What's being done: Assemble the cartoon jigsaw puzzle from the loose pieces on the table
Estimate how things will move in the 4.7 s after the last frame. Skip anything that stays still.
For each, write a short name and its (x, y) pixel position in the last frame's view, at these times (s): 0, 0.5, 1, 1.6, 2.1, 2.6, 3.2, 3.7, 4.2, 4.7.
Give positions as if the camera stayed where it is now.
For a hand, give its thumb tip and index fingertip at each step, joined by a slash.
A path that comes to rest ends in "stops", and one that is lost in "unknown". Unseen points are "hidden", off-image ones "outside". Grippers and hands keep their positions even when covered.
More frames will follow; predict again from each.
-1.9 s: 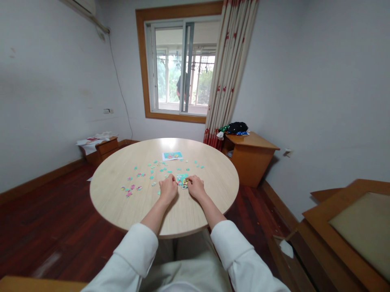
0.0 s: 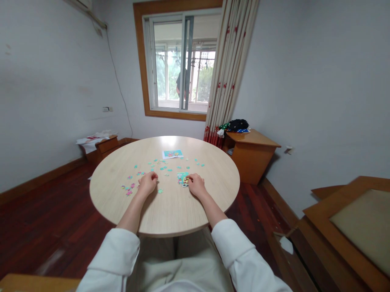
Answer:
small pale multicolored puzzle piece: (156, 178) (164, 177) (166, 180) (175, 198) (174, 198) (177, 194) (179, 180) (182, 182) stops
left hand: (155, 179)/(157, 179) (167, 178)/(165, 176) (168, 180)/(165, 178) (171, 179)/(170, 180) (173, 202)/(176, 201) (174, 193)/(178, 196) (177, 182)/(179, 184) (178, 184)/(182, 185) stops

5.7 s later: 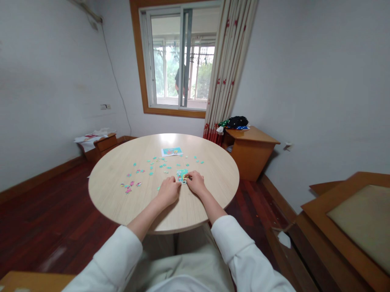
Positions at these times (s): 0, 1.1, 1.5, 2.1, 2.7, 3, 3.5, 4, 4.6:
left hand: (176, 187)/(180, 187) (173, 186)/(180, 179) (155, 174)/(157, 176) (135, 172)/(127, 178) (123, 170)/(119, 173) (113, 173)/(109, 175) (107, 173)/(103, 174) (131, 166)/(128, 166) (154, 163)/(151, 163)

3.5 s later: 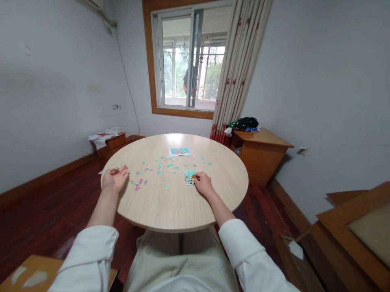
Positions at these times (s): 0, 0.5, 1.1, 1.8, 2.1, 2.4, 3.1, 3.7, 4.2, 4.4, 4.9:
left hand: (119, 170)/(115, 170) (141, 163)/(138, 163) (163, 162)/(160, 161) (160, 156)/(163, 156) (152, 154)/(158, 156) (144, 154)/(150, 156) (132, 157)/(138, 159) (137, 155)/(146, 159) (131, 155)/(140, 161) (127, 156)/(136, 162) (123, 158)/(133, 162)
right hand: (195, 179)/(191, 178) (195, 179)/(191, 177) (195, 179)/(192, 177) (195, 178)/(192, 177) (195, 179)/(192, 177) (195, 178)/(191, 177) (196, 176)/(192, 173) (212, 158)/(202, 161) (222, 159)/(214, 163) (225, 160)/(217, 163) (228, 160)/(220, 163)

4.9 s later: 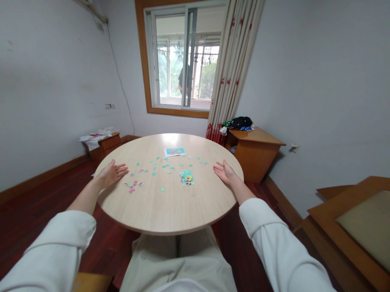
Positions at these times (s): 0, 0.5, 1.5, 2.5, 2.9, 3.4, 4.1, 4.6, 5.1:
small turquoise-green puzzle piece: (163, 189) (163, 189) (162, 189) (164, 187) (166, 186) (168, 166) (170, 166) (173, 172) (172, 173)
left hand: (115, 161)/(126, 164) (126, 171)/(125, 168) (163, 190)/(162, 189) (163, 191)/(165, 190) (165, 188)/(167, 187) (168, 163)/(166, 163) (168, 163)/(166, 161) (171, 170)/(169, 169) (173, 171)/(171, 169)
right hand: (223, 160)/(216, 162) (206, 173)/(208, 167) unknown

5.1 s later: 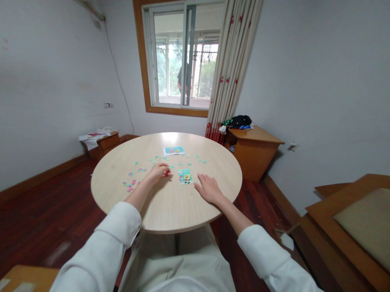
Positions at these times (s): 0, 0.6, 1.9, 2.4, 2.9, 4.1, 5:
left hand: (171, 170)/(169, 168) (169, 170)/(170, 167) (166, 171)/(168, 169) (172, 170)/(173, 169) (171, 171)/(173, 170) (172, 174)/(174, 175) (168, 176)/(173, 171)
right hand: (195, 183)/(198, 175) (196, 183)/(198, 175) (196, 184)/(198, 176) (194, 184)/(197, 176) (189, 186)/(189, 176) (183, 196)/(182, 183) (184, 196)/(183, 183)

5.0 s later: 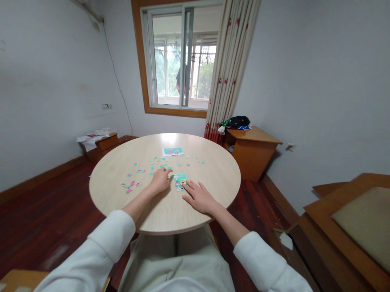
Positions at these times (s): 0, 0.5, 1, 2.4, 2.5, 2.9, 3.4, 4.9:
left hand: (167, 177)/(172, 172) (161, 179)/(165, 178) (169, 182)/(167, 175) (167, 197)/(167, 186) (167, 196)/(167, 186) (173, 183)/(176, 174) (175, 180)/(178, 177) (161, 188)/(164, 185)

